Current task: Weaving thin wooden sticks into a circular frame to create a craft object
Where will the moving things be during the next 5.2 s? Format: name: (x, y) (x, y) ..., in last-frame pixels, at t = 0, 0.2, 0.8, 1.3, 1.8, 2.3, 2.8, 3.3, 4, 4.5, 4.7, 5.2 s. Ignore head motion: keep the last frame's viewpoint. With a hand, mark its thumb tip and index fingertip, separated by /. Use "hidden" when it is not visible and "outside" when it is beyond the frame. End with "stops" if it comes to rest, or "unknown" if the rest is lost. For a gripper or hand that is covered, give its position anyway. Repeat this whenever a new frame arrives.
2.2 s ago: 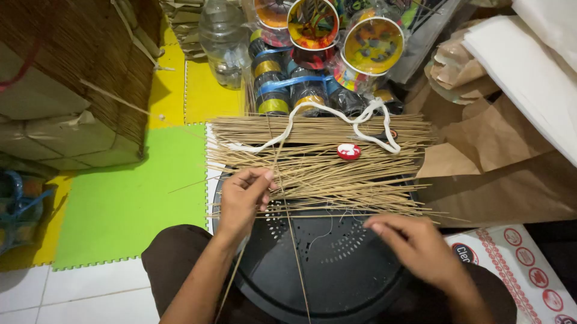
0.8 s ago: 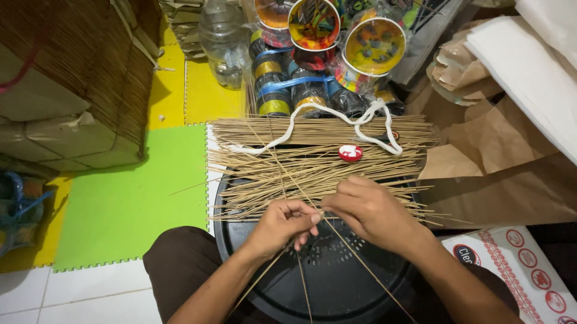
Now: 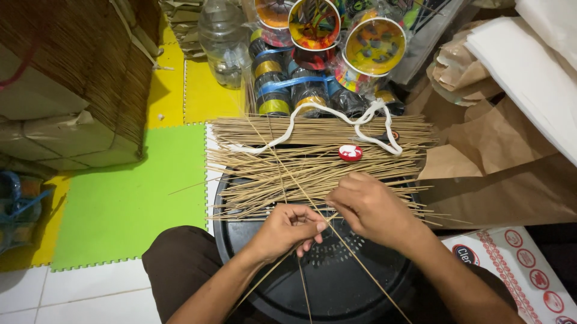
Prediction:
crossed wooden stick frame: (327, 221) (329, 224) (340, 239) (335, 235) (329, 227) (316, 213) (298, 199) (290, 192) (287, 187) (296, 192) stops
thin white thread: hidden hidden hidden (350, 211) (340, 219) (333, 226) (327, 231) (327, 232) (304, 233) (294, 243) (292, 235) hidden
left hand: (325, 228)/(328, 222) (325, 231)/(329, 226) (338, 244)/(338, 245) (333, 239)/(333, 242) (326, 233)/(328, 234) (313, 219)/(316, 216) (296, 202)/(300, 200) (287, 194)/(291, 193) (284, 190)/(288, 190) (293, 196)/(295, 195) stops
right hand: (330, 203)/(335, 208) (329, 205)/(337, 209) (359, 216)/(359, 218) (373, 179)/(373, 185) (337, 190)/(340, 198) (349, 198)/(345, 196) (332, 213)/(328, 213) (339, 204)/(335, 205) (303, 237)/(299, 240) (293, 262)/(288, 260) (292, 252)/(291, 253) (307, 219)/(308, 184)

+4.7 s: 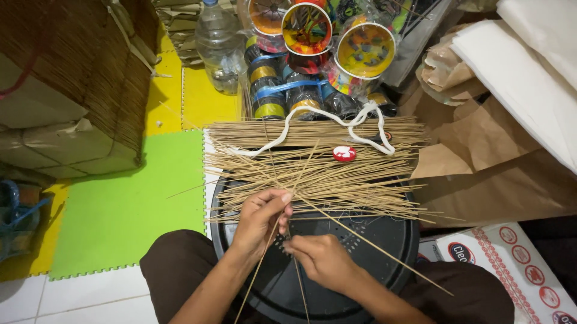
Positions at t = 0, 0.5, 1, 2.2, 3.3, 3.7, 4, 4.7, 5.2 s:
crossed wooden stick frame: (293, 193) (293, 192) (295, 193) (270, 179) (329, 240) (297, 203) (289, 190) (272, 178) (293, 187)
thin white thread: (288, 234) hidden hidden (325, 229) (337, 191) (332, 196) (330, 224) (318, 237) hidden
left hand: (289, 197)/(289, 199) (290, 196)/(291, 198) (291, 196)/(294, 197) (268, 180)/(270, 181) (326, 244)/(329, 246) (295, 206)/(297, 208) (284, 192)/(288, 192) (268, 179)/(272, 178) (289, 190)/(293, 189)
right hand: (288, 250)/(288, 252) (303, 217)/(303, 184) (303, 217)/(296, 219) (363, 219)/(354, 223) (345, 140)/(339, 139) (338, 178)/(333, 183) (347, 193)/(339, 189) (324, 223)/(314, 221) (296, 197)/(290, 190)

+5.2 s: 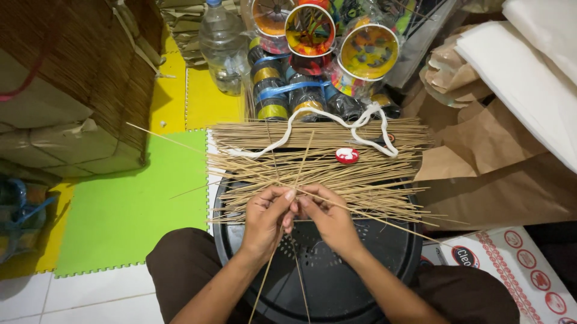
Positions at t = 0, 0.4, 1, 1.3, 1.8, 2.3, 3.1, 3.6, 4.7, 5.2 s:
crossed wooden stick frame: (295, 189) (293, 191) (292, 191) (290, 188) (292, 191) (291, 190) (294, 175) (300, 196) (288, 216) (267, 180)
left hand: (291, 192)/(295, 191) (288, 192)/(292, 190) (288, 194)/(292, 191) (288, 193)/(290, 192) (289, 195)/(292, 197) (290, 195)/(291, 195) (289, 185)/(294, 183) (287, 200)/(299, 200) (280, 220)/(284, 217) (265, 184)/(266, 185)
right hand: (298, 199)/(293, 192) (289, 200)/(284, 200) (298, 204)/(294, 206) (295, 210)/(287, 207) (299, 215)/(294, 213) (302, 217)/(297, 208) (316, 202)/(302, 200) (330, 208)/(315, 204) (325, 170)/(317, 167) (294, 176)/(287, 171)

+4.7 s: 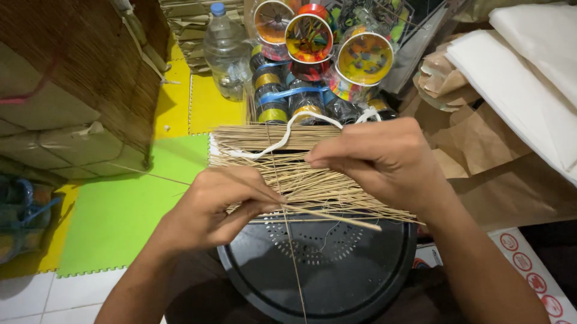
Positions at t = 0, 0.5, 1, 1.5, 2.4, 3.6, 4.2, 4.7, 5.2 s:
crossed wooden stick frame: (283, 205) (265, 173) (270, 166) (289, 145) (290, 127) (291, 148) (322, 189) (278, 152) (237, 129)
thin white thread: (325, 229) (322, 230) (325, 228) (301, 170) (326, 240) (326, 237) (378, 181) (372, 186) (380, 214)
left hand: (275, 208)/(280, 207) (263, 177)/(263, 179) (265, 169)/(268, 171) (285, 152)/(289, 147) (283, 132)/(284, 128) (274, 152)/(284, 148) (319, 199)/(310, 199) (272, 152)/(270, 151) (224, 132)/(226, 130)
right hand: (317, 163)/(309, 160) (290, 171)/(284, 167) (303, 186)/(297, 181) (318, 175)/(309, 168) (313, 184)/(297, 181) (362, 229)/(350, 220) (392, 136)/(384, 137) (402, 154)/(397, 161) (410, 166)/(407, 175)

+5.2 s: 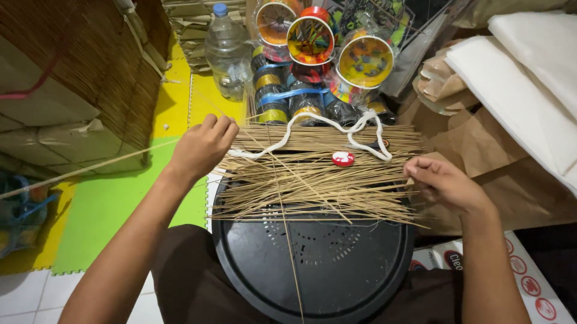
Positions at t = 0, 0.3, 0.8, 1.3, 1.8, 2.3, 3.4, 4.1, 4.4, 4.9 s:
crossed wooden stick frame: (238, 129) (257, 140) (306, 158) (307, 169) (302, 163) (292, 148) (274, 159) (310, 192) (312, 193) (301, 173)
thin white thread: (379, 216) (377, 223) hidden hidden hidden hidden (375, 245) (374, 237) (373, 234) (372, 230)
left hand: (225, 132)/(228, 130) (245, 144)/(251, 142) (302, 167)/(293, 167) (304, 174)/(296, 176) (301, 169)/(295, 168) (288, 152)/(285, 146) (261, 160)/(269, 158) (307, 199)/(299, 197) (308, 202)/(301, 199) (302, 182)/(294, 180)
right hand: (408, 169)/(406, 178) (409, 162)/(408, 150) (317, 180)/(306, 155) (324, 171)/(318, 165) (303, 178)/(295, 176) (301, 188)/(289, 188) (447, 174)/(433, 171) (341, 195)/(338, 154) (327, 193)/(319, 193) (302, 187)/(296, 185)

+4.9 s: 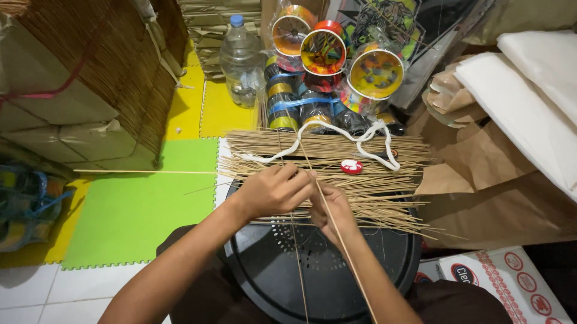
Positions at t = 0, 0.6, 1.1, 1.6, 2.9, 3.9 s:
crossed wooden stick frame: (314, 176) (310, 176) (308, 170) (310, 173) (284, 164) (332, 204)
thin white thread: (380, 236) (381, 239) (382, 238) (381, 239) (362, 244) hidden
left hand: (314, 185)/(306, 183) (311, 185)/(301, 180) (305, 178)/(299, 176) (308, 181)/(301, 177) (269, 166)/(280, 168) (325, 210)/(323, 208)
right hand: (312, 191)/(306, 189) (308, 192)/(296, 185) (310, 192)/(297, 192) (307, 193)/(293, 193) (457, 161)/(442, 164) (340, 209)/(327, 193)

